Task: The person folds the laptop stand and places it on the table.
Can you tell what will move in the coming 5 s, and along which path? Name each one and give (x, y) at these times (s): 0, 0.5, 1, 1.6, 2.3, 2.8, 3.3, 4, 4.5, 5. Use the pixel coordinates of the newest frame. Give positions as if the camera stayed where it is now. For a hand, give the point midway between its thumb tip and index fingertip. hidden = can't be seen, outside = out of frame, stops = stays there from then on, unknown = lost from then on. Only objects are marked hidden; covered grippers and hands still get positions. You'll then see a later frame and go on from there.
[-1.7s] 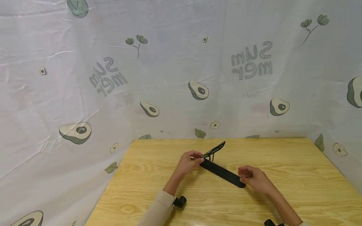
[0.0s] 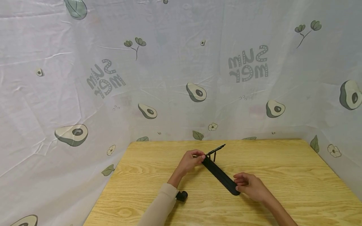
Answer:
right hand: (230, 182) (228, 185) (226, 186) (223, 190) (218, 192) (216, 193) (215, 194) (215, 195) (214, 195) (217, 172)

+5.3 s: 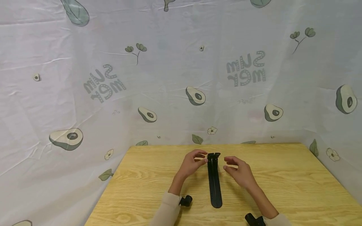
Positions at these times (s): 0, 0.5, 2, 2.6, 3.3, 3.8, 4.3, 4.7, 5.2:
left hand: (203, 156) (204, 155) (207, 158) (207, 162) (207, 164) (206, 166) (206, 168) stops
right hand: (220, 162) (216, 157) (212, 158) (213, 162) (214, 164) (213, 166) (213, 169) stops

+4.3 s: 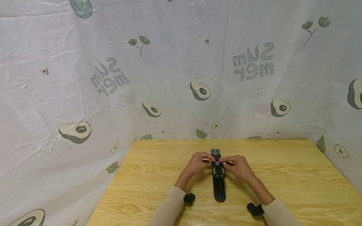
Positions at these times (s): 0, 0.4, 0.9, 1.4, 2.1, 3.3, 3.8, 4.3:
left hand: (210, 163) (210, 164) (210, 165) (209, 168) stops
right hand: (217, 164) (217, 165) (216, 166) (217, 168) (217, 170) (217, 175) stops

